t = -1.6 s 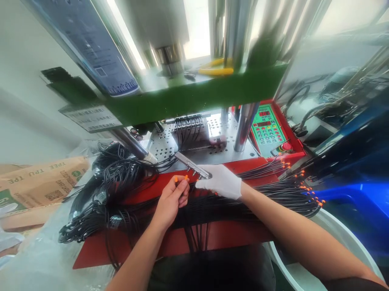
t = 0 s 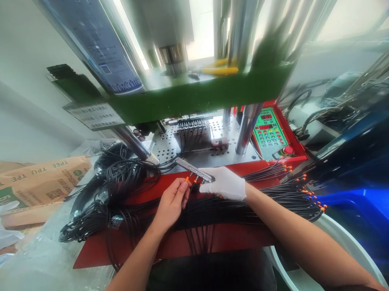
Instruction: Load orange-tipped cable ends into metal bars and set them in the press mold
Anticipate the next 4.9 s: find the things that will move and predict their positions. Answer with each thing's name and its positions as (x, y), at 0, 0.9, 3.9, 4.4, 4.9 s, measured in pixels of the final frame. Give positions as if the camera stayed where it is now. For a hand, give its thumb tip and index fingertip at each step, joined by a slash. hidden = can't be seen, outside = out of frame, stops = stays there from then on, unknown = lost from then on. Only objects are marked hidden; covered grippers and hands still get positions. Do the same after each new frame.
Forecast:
metal bar with pins: (194, 170) (193, 170) hidden hidden (210, 194)
metal bar with pins: (191, 121) (191, 121) (203, 200) (204, 197) (219, 199)
bunch of black cables with molded plugs: (192, 139) (192, 139) (210, 238) (212, 234) (227, 234)
left hand: (187, 184)/(191, 188) (190, 186)/(185, 188) (184, 187)/(202, 184) (182, 183)/(203, 181) (192, 178)/(213, 184)
right hand: (202, 190)/(194, 178) (202, 192)/(195, 182) (251, 224)/(261, 245) unknown

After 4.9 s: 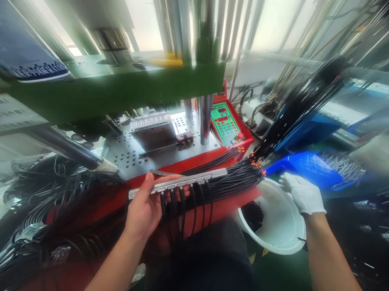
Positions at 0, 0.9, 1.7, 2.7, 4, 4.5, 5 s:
metal bar with pins: (178, 183) (168, 176) (98, 287) (129, 261) (201, 169) (235, 137) (178, 154)
bunch of black cables with molded plugs: (185, 208) (152, 222) (120, 242) (139, 229) (177, 216) outside hidden
left hand: (153, 174)/(177, 176) (173, 251)/(178, 235) (170, 211)/(175, 204) (166, 193)/(174, 192) (192, 216)/(193, 236) unknown

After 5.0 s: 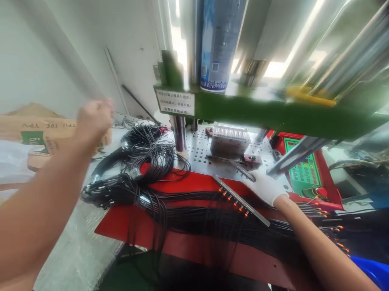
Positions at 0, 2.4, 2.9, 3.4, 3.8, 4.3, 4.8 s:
bunch of orange-tipped black cables: (225, 220) hidden hidden (236, 150) (244, 162) (242, 166) (240, 167)

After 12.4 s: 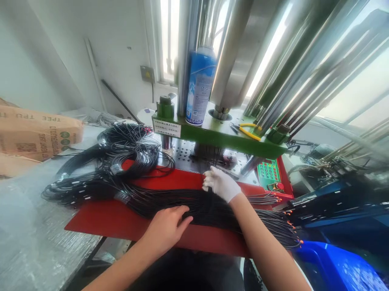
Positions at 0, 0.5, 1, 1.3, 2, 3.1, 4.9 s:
metal bar with pins: hidden hidden hidden (215, 164) (210, 176) (220, 177) (220, 177)
bunch of orange-tipped black cables: (210, 174) (210, 173) (194, 163) (174, 155) (181, 152) stops
bunch of orange-tipped black cables: (257, 198) (257, 198) (257, 198) (257, 198) (257, 198) (190, 179) (236, 221)
left hand: (190, 217)/(191, 212) (187, 220)/(188, 218) (165, 159)/(170, 156) (148, 145)/(148, 149) (169, 185)/(169, 182) (177, 172)/(171, 180) (254, 263)/(244, 275)
right hand: (212, 167)/(206, 176) (216, 172)/(208, 181) (236, 155)/(223, 162) (220, 173)/(218, 173) (223, 181)/(223, 183) (199, 183)/(192, 185) (260, 197)/(245, 201)

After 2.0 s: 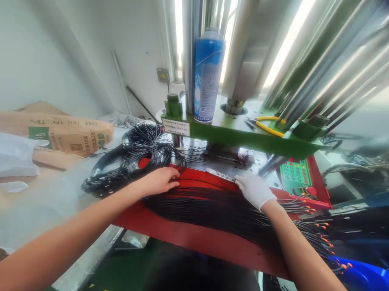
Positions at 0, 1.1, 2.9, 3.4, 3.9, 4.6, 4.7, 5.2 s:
metal bar with pins: (223, 175) (234, 177) stops
bunch of orange-tipped black cables: (198, 186) (201, 179) (271, 234) (258, 229) (249, 225) (235, 215) (234, 215) (229, 217)
left hand: (180, 184)/(180, 180) (185, 172)/(181, 180) (272, 283)/outside (252, 238)/(250, 258) (250, 237)/(249, 251) (238, 224)/(244, 241) (236, 223)/(239, 242) (235, 220)/(239, 239)
right hand: (237, 182)/(237, 184) (209, 185)/(201, 185) (281, 205)/(262, 208) (260, 217)/(241, 211) (255, 214)/(247, 190) (241, 204)/(239, 181) (238, 207)/(233, 182) (234, 206)/(232, 181)

